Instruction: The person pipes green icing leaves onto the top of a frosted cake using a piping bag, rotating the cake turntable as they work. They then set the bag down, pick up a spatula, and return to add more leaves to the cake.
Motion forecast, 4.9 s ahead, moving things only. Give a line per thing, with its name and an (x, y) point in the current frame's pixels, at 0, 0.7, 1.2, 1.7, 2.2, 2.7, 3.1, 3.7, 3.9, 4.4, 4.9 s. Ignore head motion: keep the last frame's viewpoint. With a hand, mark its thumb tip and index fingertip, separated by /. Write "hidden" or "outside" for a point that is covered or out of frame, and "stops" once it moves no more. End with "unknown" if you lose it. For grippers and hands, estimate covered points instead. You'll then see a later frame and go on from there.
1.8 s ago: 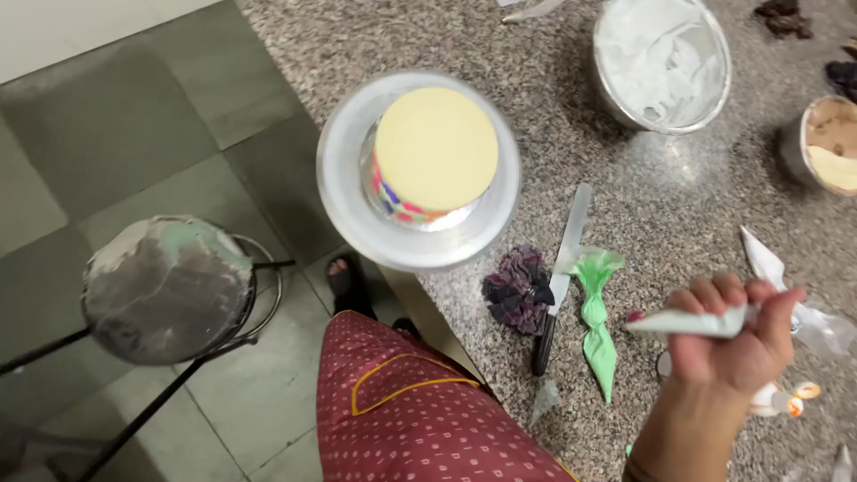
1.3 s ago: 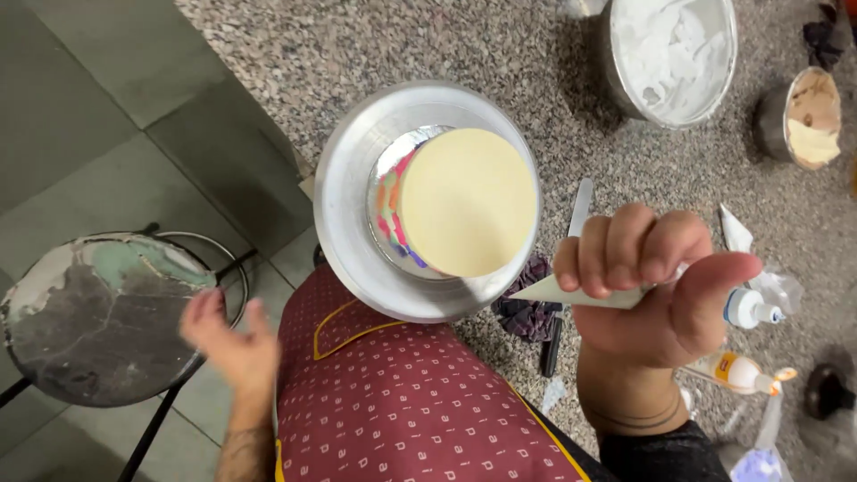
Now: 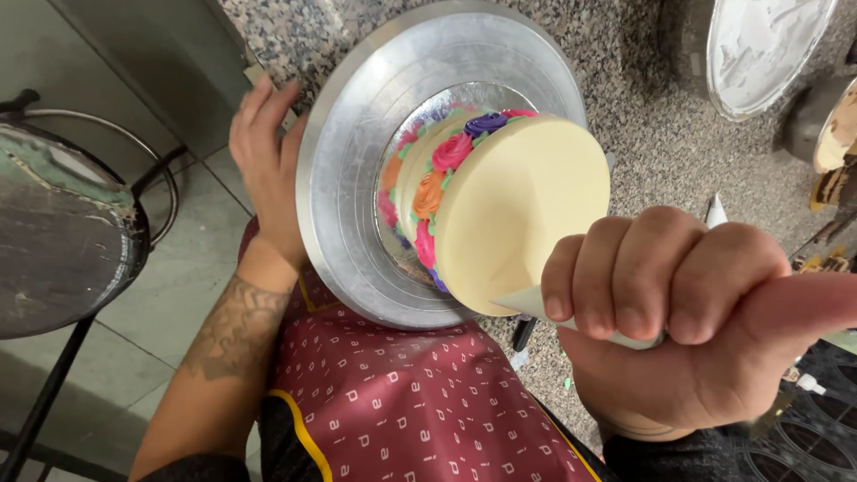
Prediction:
pale green piping bag: (589, 317) (592, 292) (662, 266) (639, 304) (548, 298) (544, 293) (539, 290) (534, 285) (533, 285) (551, 282) (569, 271)
left hand: (335, 142)/(312, 105) (363, 118)/(338, 76) (343, 121)/(323, 79) (343, 120)/(323, 81) (338, 122)/(323, 91) (342, 125)/(326, 94) (347, 127)/(328, 96) stops
right hand: outside/(697, 335) (725, 284)/(717, 308) (731, 273)/(819, 279) (856, 326)/(828, 343) (771, 262)/(654, 309) (748, 257)/(654, 310) (734, 248)/(647, 300) (721, 240)/(647, 293) (715, 243)/(643, 296) (688, 255)/(679, 297) (578, 325)/(671, 273)

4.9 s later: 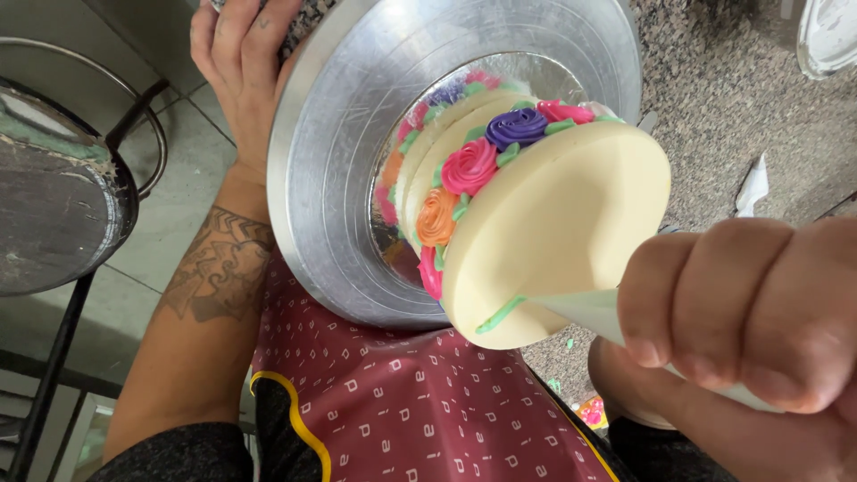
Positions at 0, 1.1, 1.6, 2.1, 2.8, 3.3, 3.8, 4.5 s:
pale green piping bag: (636, 332) (734, 257) (621, 363) (616, 362) (588, 367) (640, 332) (683, 295) (681, 363)
left hand: (350, 71)/(324, 25) (336, 71)/(320, 31) (338, 78)/(321, 31) (339, 79)/(325, 30) (335, 79)/(320, 34) (335, 79)/(318, 35) (329, 76)/(320, 37) (325, 81)/(317, 37)
right hand: (637, 404)/(796, 383) outside (821, 422)/(795, 453) (825, 441)/(793, 462) (812, 452)/(779, 467) (807, 407)/(821, 427) (666, 342)/(838, 374) (745, 374)/(802, 406)

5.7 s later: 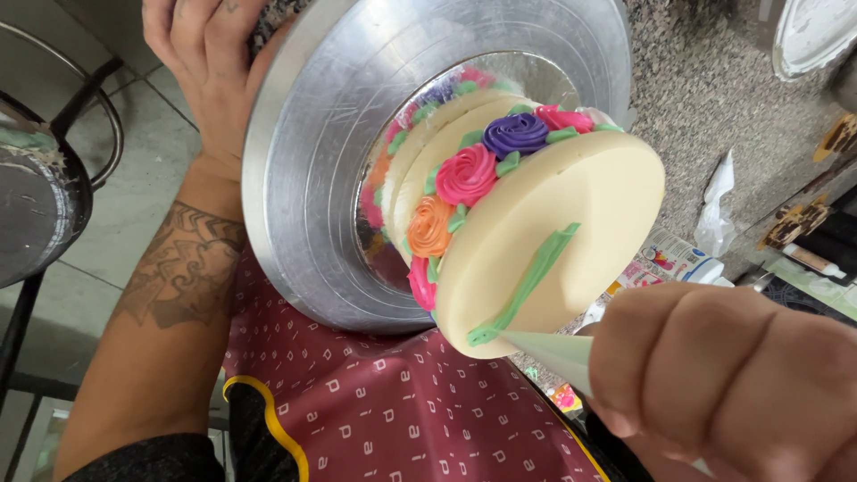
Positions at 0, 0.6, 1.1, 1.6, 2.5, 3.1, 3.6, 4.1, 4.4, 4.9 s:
pale green piping bag: (589, 367) (679, 323) (717, 283) (652, 382) (579, 367) (659, 346) (706, 300) (664, 346) (629, 385) (587, 373)
left hand: (306, 61)/(301, 18) (306, 52)/(290, 8) (308, 49)/(286, 7) (306, 61)/(289, 13) (305, 64)/(296, 15) (307, 55)/outside (319, 66)/outside (315, 58)/outside (307, 56)/(293, 9) (309, 68)/(295, 12)
right hand: (809, 476)/(776, 480) (704, 343)/(756, 407) (777, 252)/(791, 318) (771, 430)/(774, 466) outside (800, 418)/(803, 429) (853, 329)/(825, 364) unknown

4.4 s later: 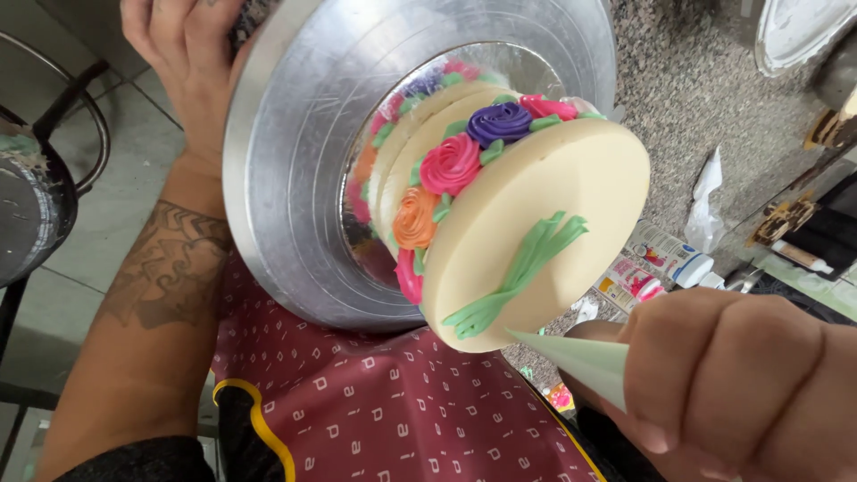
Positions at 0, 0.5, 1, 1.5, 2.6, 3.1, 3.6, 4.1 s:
pale green piping bag: (619, 375) (577, 364) (619, 371) (595, 369) (586, 360) (655, 334) (709, 283) (669, 388)
left hand: (295, 57)/(281, 10) (298, 69)/(283, 13) (290, 63)/(279, 14) (289, 57)/(277, 9) (296, 71)/outside (294, 61)/(273, 2) (288, 44)/outside (284, 46)/outside
right hand: (762, 407)/(767, 463) (746, 413)/(742, 457) (775, 415)/(770, 458) (825, 463)/(779, 475) (805, 464)/(766, 466) (830, 428)/(794, 432) (828, 295)/(835, 345) (856, 453)/outside

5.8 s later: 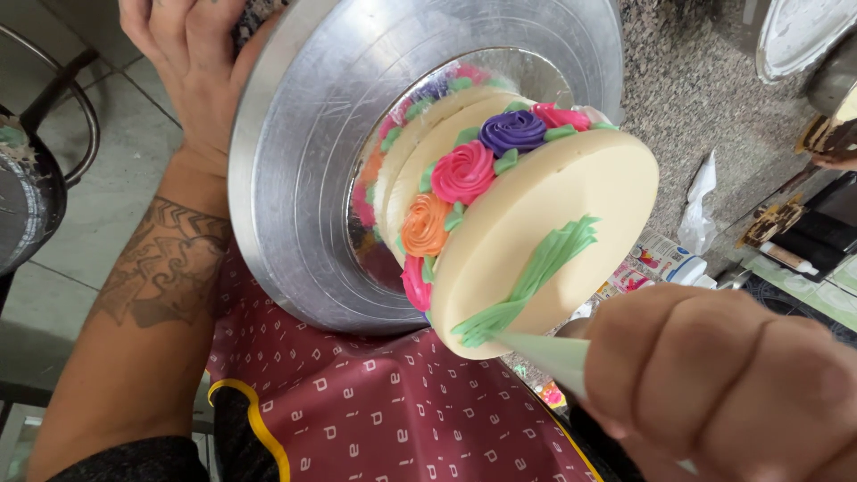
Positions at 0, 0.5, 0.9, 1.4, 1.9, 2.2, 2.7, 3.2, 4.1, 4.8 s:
pale green piping bag: (589, 371) (591, 375) (592, 377) (593, 381) (552, 389) (625, 363) (727, 311) (557, 394) (775, 354) (685, 457)
metal cake turntable: (426, 149) (426, 149) (426, 149) (426, 149) (426, 149) (426, 149) (426, 149) (426, 149) (426, 149) (476, 167)
frosted cake with roses: (520, 225) (520, 225) (520, 225) (520, 225) (520, 225) (520, 225) (520, 225) (520, 225) (520, 225) (562, 253)
left hand: (293, 56)/(285, 9) (296, 60)/(284, 3) (294, 57)/(283, 3) (291, 59)/(279, 2) (288, 61)/(282, 1) (292, 54)/(279, 6) (286, 47)/(274, 3) (279, 48)/outside (275, 55)/outside (263, 213)/(243, 132)

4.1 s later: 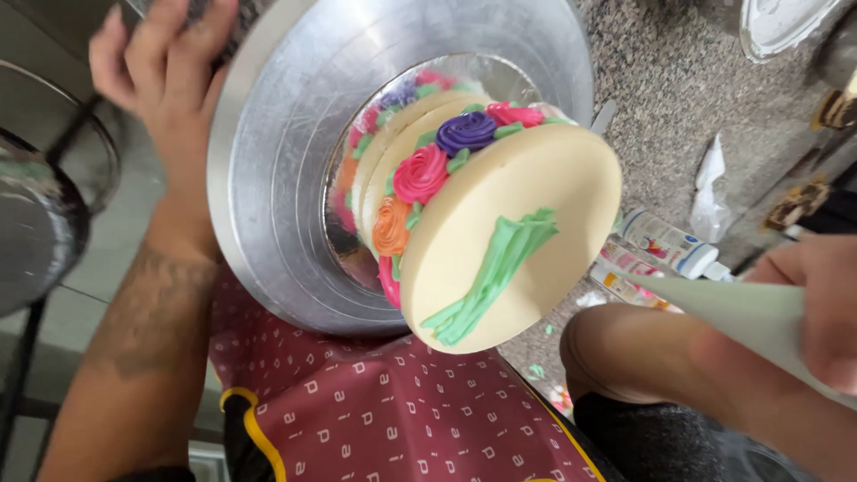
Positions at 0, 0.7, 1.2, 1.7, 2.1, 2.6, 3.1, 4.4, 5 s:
pale green piping bag: (770, 325) (672, 419) (610, 385) (624, 345) (649, 301) (675, 376) (591, 389) (665, 438) (546, 408)
metal cake turntable: (400, 154) (451, 161) (436, 151) (423, 156) (419, 160) (415, 158) (424, 163) (414, 181) (396, 191)
frosted cake with roses: (490, 222) (534, 232) (528, 218) (512, 225) (507, 233) (505, 226) (515, 231) (507, 256) (484, 257)
left hand: (275, 83)/(249, 27) (268, 219)/(248, 150) (265, 209)/(241, 140) (263, 221)/(241, 154) (261, 228)/(241, 165) (260, 216)/(242, 151) (265, 201)/(249, 133) (252, 213)/(234, 131) (250, 219)/(228, 133)
right hand: (786, 306)/(772, 317) outside outside outside/(792, 458) (686, 371)/(779, 376) (823, 467)/outside outside/(732, 475) outside outside

